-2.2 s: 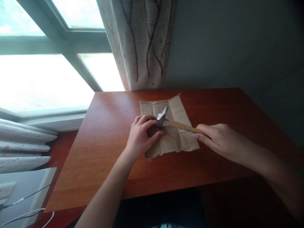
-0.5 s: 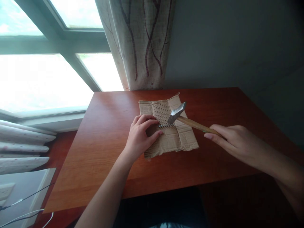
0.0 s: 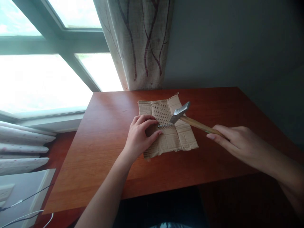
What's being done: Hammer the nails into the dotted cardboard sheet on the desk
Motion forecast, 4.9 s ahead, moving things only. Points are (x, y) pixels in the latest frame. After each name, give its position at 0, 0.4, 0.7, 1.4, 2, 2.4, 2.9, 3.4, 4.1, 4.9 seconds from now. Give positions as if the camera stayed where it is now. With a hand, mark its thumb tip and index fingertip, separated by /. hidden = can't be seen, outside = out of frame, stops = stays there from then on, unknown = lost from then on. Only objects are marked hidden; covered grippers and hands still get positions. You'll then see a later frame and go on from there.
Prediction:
hammer with wooden handle: (197, 125) (202, 121) (198, 128) (208, 122) (205, 119) (205, 119) (205, 119) (204, 119) (194, 120) (195, 124)
left hand: (160, 131)/(159, 124) (160, 131)/(159, 124) (160, 131)/(159, 124) (160, 131)/(159, 124) (159, 131)/(159, 124) (159, 131)/(159, 125) (160, 131)/(159, 124) (159, 131)/(159, 125) (159, 131)/(159, 124) (143, 119)/(139, 112)
right hand: (208, 136)/(219, 143) (211, 133)/(221, 143) (207, 138)/(217, 147) (205, 127)/(205, 119) (204, 122)/(205, 115) (204, 122)/(204, 116) (204, 122)/(204, 116) (203, 122)/(203, 117) (193, 123)/(192, 117) (194, 121)/(188, 118)

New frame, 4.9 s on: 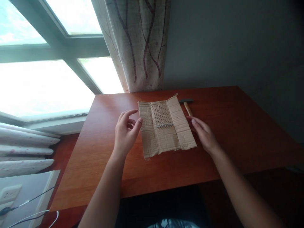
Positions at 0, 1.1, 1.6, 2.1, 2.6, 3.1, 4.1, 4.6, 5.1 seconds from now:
dotted cardboard sheet with nails: (166, 125) (214, 107) (214, 107) (211, 107) (214, 106) stops
left hand: (143, 120)/(139, 113) (202, 115)/(199, 107) (202, 112)/(198, 104) (174, 122)/(174, 118) (169, 121)/(169, 120) (159, 124)/(161, 119) (159, 125)/(163, 121) stops
right hand: (193, 121)/(187, 118) (229, 108)/(224, 108) (241, 99)/(233, 100) (229, 105)/(228, 100) (226, 115)/(218, 119) (154, 119)/(156, 128) (156, 121)/(157, 129) stops

